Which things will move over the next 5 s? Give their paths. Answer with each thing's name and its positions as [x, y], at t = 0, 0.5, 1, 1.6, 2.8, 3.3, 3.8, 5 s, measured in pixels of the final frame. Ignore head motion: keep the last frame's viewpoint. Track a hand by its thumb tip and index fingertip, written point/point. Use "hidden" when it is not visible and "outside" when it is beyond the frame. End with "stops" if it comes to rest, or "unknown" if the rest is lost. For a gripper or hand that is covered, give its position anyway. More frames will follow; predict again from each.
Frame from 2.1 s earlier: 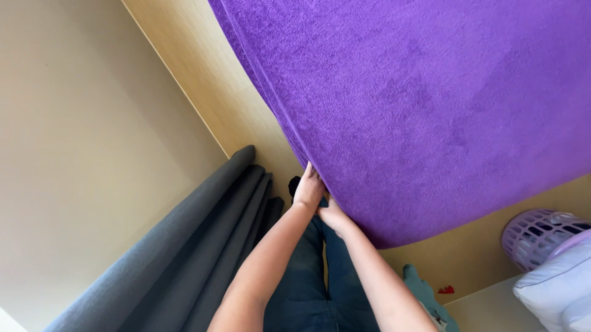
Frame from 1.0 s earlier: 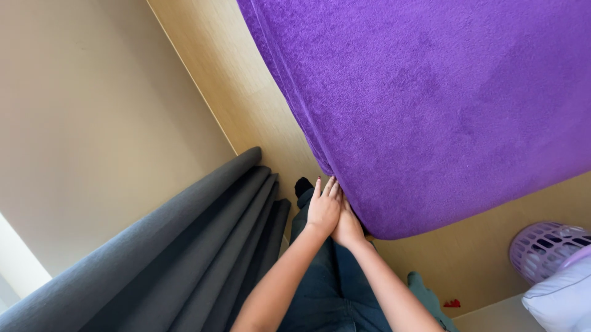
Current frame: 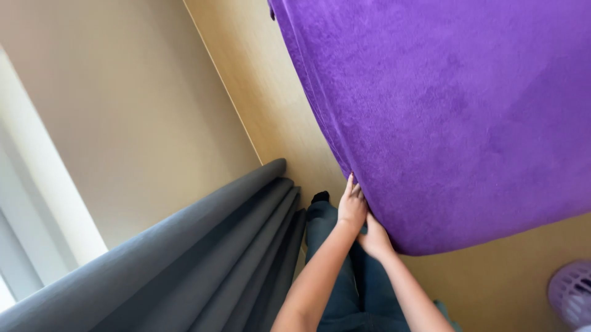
purple fleece blanket: [443, 111] [447, 89] [427, 84] [422, 97] [431, 104] [426, 98] [432, 107] [427, 97]
left hand: [367, 206]/[368, 190] [320, 197]/[327, 174] [334, 166]/[345, 155] [336, 161]/[342, 153] [343, 165]/[350, 162] [336, 144]/[359, 157] [328, 157]/[338, 158] [340, 155]/[349, 143]
right hand: [352, 230]/[365, 203] [327, 206]/[331, 182] [328, 184]/[349, 159] [333, 188]/[348, 163] [339, 192]/[354, 172] [336, 191]/[349, 172] [335, 191]/[348, 171] [328, 170]/[343, 149]

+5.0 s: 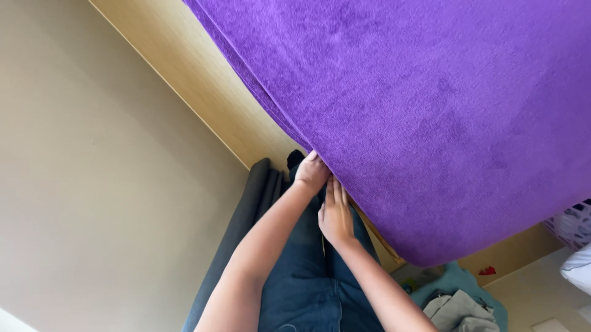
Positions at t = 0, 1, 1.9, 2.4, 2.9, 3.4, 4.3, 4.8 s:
purple fleece blanket: [411, 106] [405, 88] [398, 90] [398, 99] [407, 97] [416, 91] [411, 112] [416, 112]
left hand: [330, 173]/[336, 155] [319, 164]/[328, 147] [289, 178]/[291, 157] [311, 186]/[316, 173] [329, 192]/[335, 174] [324, 190]/[333, 169] [342, 198]/[346, 181] [290, 200]/[295, 178]
right hand: [324, 203]/[333, 177] [310, 169]/[328, 147] [311, 197]/[303, 173] [322, 208]/[327, 179] [327, 199]/[331, 177] [321, 203]/[333, 168] [324, 225]/[342, 188] [317, 211]/[320, 182]

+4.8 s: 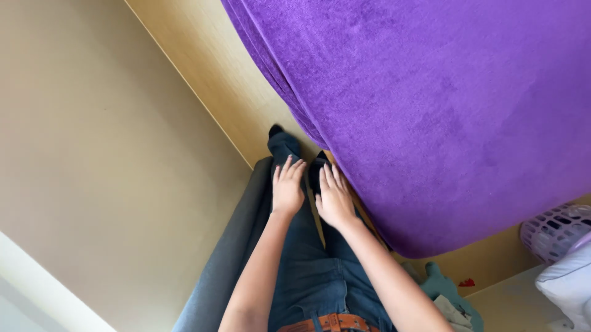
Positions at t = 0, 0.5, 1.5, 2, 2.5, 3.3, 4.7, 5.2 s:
purple fleece blanket: [420, 106] [407, 101] [400, 80] [403, 93] [389, 87] [395, 72] [416, 54] [395, 24]
left hand: [293, 183]/[300, 162] [302, 148]/[292, 120] [307, 117]/[315, 99] [299, 130]/[306, 103] [295, 132]/[300, 105] [298, 115]/[309, 93] [295, 151]/[302, 126] [283, 89]/[289, 59]
right hand: [318, 195]/[324, 168] [318, 173]/[318, 150] [296, 144]/[311, 118] [307, 152]/[323, 126] [298, 138]/[303, 106] [296, 134]/[303, 101] [297, 145]/[306, 117] [282, 98]/[296, 66]

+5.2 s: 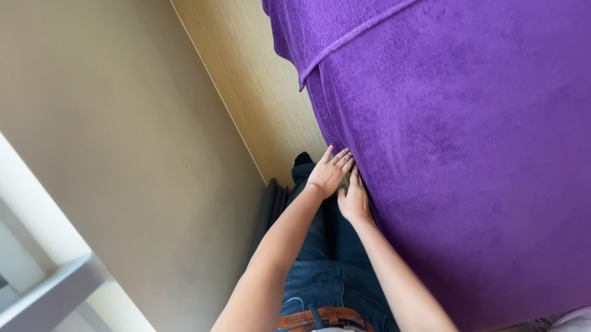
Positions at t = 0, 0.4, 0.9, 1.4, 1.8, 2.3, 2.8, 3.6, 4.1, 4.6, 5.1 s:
purple fleece blanket: [452, 152] [462, 137] [462, 139] [473, 144] [461, 140] [438, 142] [438, 132] [446, 149] [439, 122] [454, 71] [444, 79]
left hand: [342, 178]/[353, 155] [362, 167]/[365, 151] [343, 170]/[347, 150] [351, 167]/[357, 153] [347, 167]/[347, 155] [322, 165]/[330, 146] [324, 156]/[339, 138] [326, 155]/[332, 135] [315, 156]/[326, 135] [322, 139]/[332, 126] [338, 133]/[341, 122]
right hand: [341, 186]/[358, 162] [339, 176]/[350, 157] [336, 194]/[349, 166] [333, 177]/[348, 152] [327, 181]/[336, 157] [311, 181]/[328, 150] [325, 161]/[341, 138] [324, 186]/[335, 155] [320, 155]/[330, 130] [320, 156]/[339, 130] [327, 149]/[334, 120]

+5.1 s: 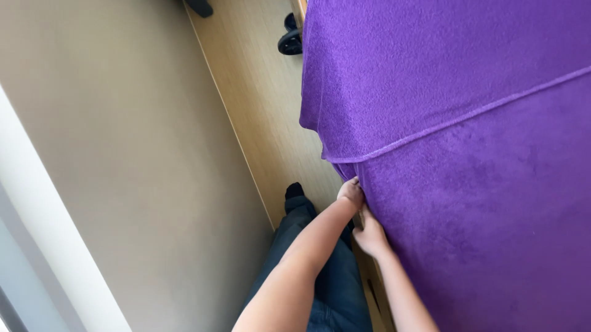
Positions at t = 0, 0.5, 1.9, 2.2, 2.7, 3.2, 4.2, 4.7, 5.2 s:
purple fleece blanket: [466, 171] [464, 173] [468, 164] [459, 145] [456, 128] [459, 138] [454, 146] [453, 152] [457, 153]
left hand: [362, 204]/[364, 193] [339, 214]/[351, 193] [350, 202]/[354, 185] [315, 168]/[317, 151] [331, 94]/[344, 110] [330, 84]/[345, 102] [335, 150]/[340, 151] [333, 135]/[343, 150] [336, 122]/[347, 129]
right hand: [357, 228]/[363, 200] [351, 224]/[360, 194] [349, 183]/[343, 164] [335, 168]/[347, 146] [325, 160]/[350, 144] [333, 166]/[350, 142] [315, 186]/[346, 167] [323, 174]/[338, 167] [333, 169]/[346, 154]

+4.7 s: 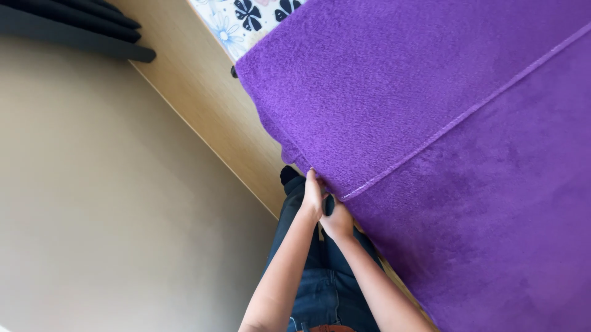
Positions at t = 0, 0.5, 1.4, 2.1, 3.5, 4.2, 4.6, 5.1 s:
purple fleece blanket: [434, 152] [437, 155] [421, 165] [429, 144] [418, 131] [423, 154] [426, 161] [425, 144]
left hand: [312, 166]/[327, 170] [310, 158]/[324, 152] [323, 196]/[330, 177] [334, 189]/[337, 171] [300, 153]/[303, 136] [300, 157]/[302, 134] [310, 185]/[312, 161] [322, 164]/[324, 146]
right hand: [314, 210]/[327, 193] [322, 200]/[330, 177] [321, 207]/[333, 178] [316, 191]/[327, 169] [309, 187]/[323, 163] [316, 196]/[318, 169] [319, 217]/[322, 189] [302, 184]/[311, 164]

